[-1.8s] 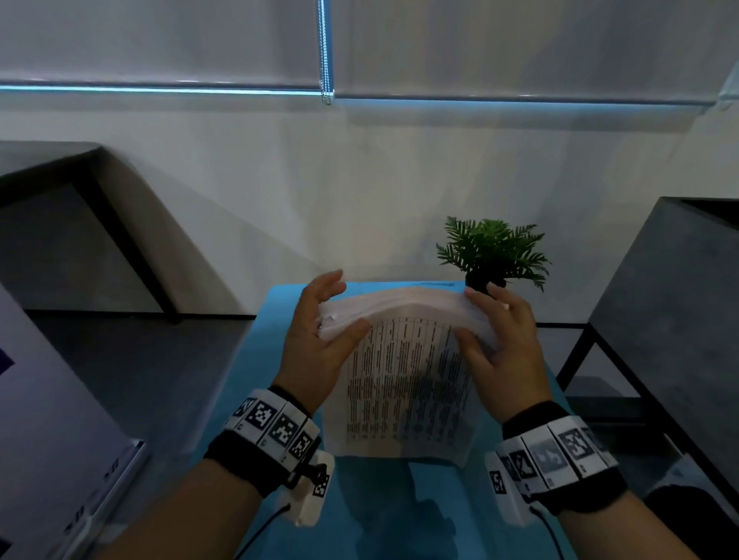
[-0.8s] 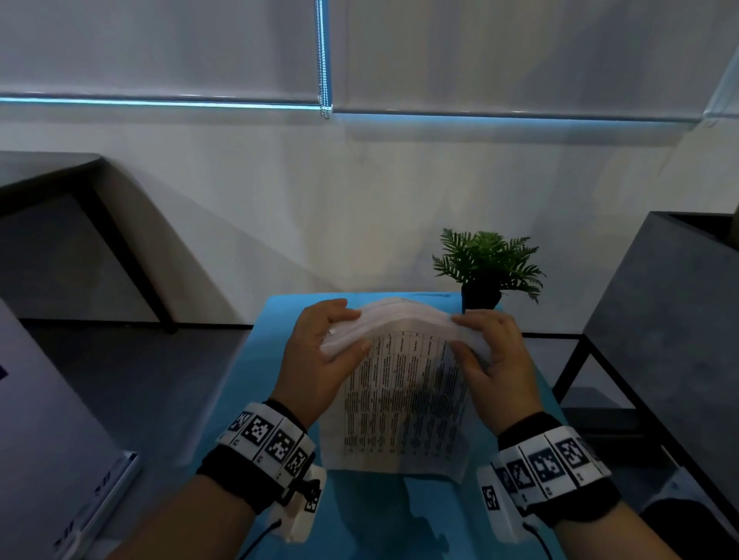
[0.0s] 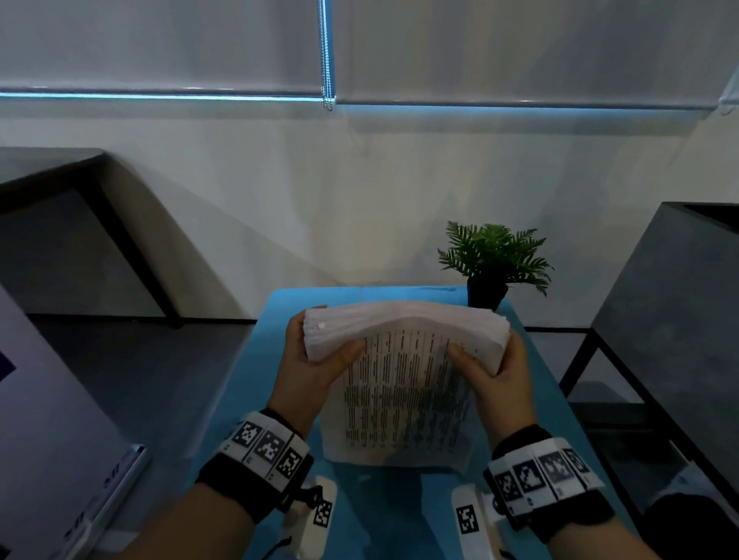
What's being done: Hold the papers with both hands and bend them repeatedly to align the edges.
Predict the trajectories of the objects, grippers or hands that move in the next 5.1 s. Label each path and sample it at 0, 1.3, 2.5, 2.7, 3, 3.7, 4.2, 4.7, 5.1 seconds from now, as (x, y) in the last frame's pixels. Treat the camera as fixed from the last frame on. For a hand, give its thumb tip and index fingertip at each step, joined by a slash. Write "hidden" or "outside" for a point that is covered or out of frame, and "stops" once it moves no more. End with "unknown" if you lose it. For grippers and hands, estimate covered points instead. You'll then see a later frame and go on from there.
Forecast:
stack of printed papers: (401, 383) (403, 382) (390, 384) (400, 405) (386, 413) (396, 383) stops
left hand: (356, 347)/(331, 313) (361, 344)/(314, 282) (361, 353)/(347, 275) (378, 363)/(359, 363) (324, 389)/(323, 358) (347, 368)/(328, 349) (329, 348)/(325, 347) (318, 328)/(307, 331) (321, 328)/(307, 328)
right hand: (451, 346)/(483, 320) (452, 333)/(483, 301) (441, 368)/(436, 368) (430, 355)/(431, 341) (464, 377)/(491, 326) (457, 372)/(476, 348) (463, 353)/(466, 350) (460, 366)/(472, 338) (459, 369)/(489, 326)

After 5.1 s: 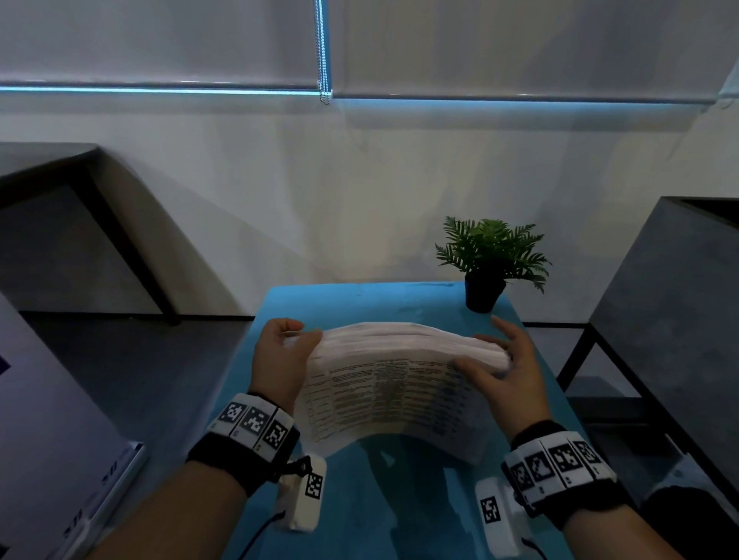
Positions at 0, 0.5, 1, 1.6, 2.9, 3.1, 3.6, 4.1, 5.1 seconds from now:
stack of printed papers: (394, 384) (393, 380) (395, 372) (397, 386) (396, 395) (390, 394) (401, 389) (406, 360) (408, 379)
left hand: (319, 325)/(304, 325) (336, 384)/(329, 373) (328, 367)/(306, 347) (339, 384)/(313, 351) (320, 388)/(316, 358) (325, 374)/(287, 325) (373, 345)/(361, 342) (364, 356)/(363, 349) (352, 298)/(354, 298)
right hand: (457, 365)/(487, 322) (450, 360)/(460, 349) (458, 376)/(469, 351) (451, 406)/(461, 381) (454, 399)/(461, 365) (448, 393)/(458, 372) (465, 348)/(515, 294) (448, 354)/(449, 349) (464, 328)/(493, 293)

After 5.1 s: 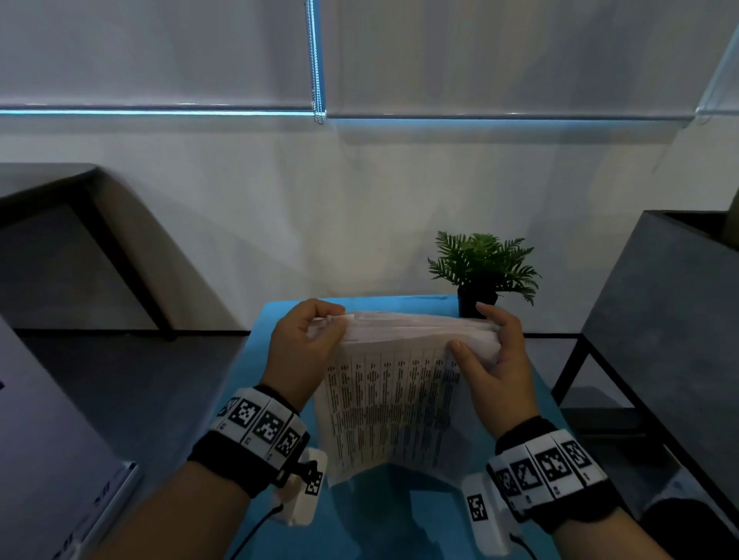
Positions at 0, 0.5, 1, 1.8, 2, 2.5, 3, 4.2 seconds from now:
stack of printed papers: (397, 395) (395, 392) (396, 379) (379, 385) (352, 409) (382, 427) (390, 397) (391, 404)
left hand: (342, 315)/(344, 315) (350, 332)/(330, 290) (347, 354)/(336, 328) (333, 369)/(284, 316) (354, 382)/(353, 294) (305, 398)/(312, 368) (334, 383)/(318, 367) (325, 381)/(288, 334)
right hand: (451, 343)/(477, 310) (458, 339)/(470, 325) (442, 367)/(449, 350) (434, 405)/(436, 405) (422, 383)/(434, 398) (468, 410)/(449, 383) (450, 402)/(457, 379) (462, 365)/(478, 352)

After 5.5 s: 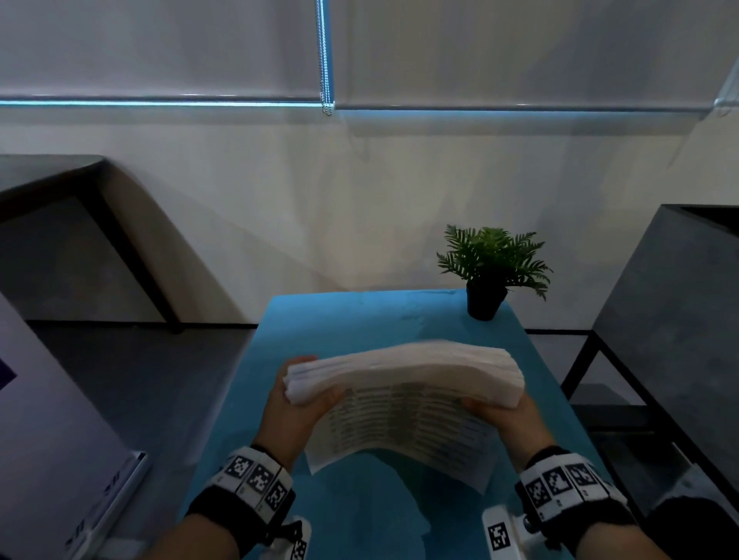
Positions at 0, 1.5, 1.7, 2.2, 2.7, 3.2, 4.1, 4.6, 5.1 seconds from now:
stack of printed papers: (403, 402) (403, 387) (403, 389) (404, 391) (396, 397) (403, 394) (406, 382) (407, 380) (403, 387)
left hand: (343, 390)/(315, 360) (362, 329)/(333, 287) (361, 323)/(358, 312) (364, 333)/(346, 299) (361, 369)/(358, 339) (357, 363)/(355, 354) (365, 373)/(360, 353) (380, 422)/(366, 400) (373, 432)/(367, 417)
right hand: (460, 400)/(472, 373) (447, 333)/(475, 292) (450, 320)/(446, 310) (453, 324)/(453, 306) (411, 364)/(424, 300) (334, 402)/(325, 327) (448, 362)/(455, 344) (442, 426)/(445, 419) (448, 435)/(451, 423)

